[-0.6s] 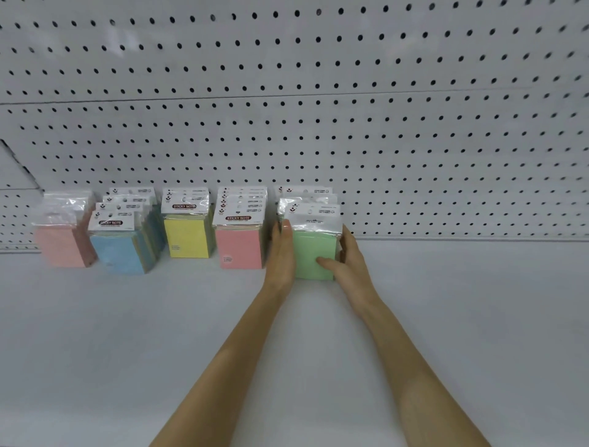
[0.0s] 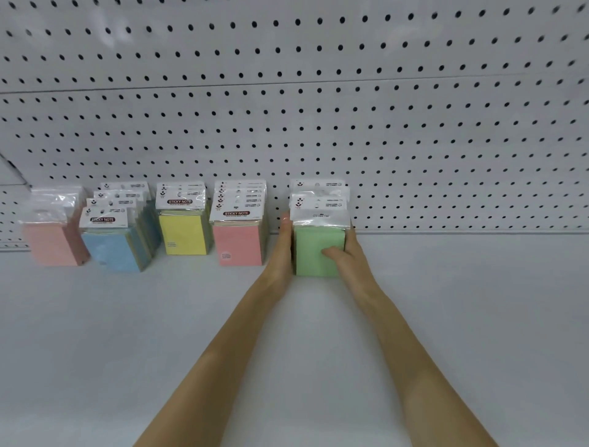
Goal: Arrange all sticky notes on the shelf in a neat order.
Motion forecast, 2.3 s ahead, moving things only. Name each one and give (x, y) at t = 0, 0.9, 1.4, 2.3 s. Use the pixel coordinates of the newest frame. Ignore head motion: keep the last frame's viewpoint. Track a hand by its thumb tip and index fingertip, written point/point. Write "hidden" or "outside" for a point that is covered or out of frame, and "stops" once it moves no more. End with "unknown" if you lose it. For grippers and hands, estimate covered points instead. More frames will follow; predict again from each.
left hand: (287, 213)/(319, 217) (296, 247)/(292, 226) (292, 254)/(284, 216) (296, 247)/(289, 215)
right hand: (322, 252)/(337, 215) (331, 254)/(329, 225) (325, 251)/(325, 223) (316, 249)/(342, 208)

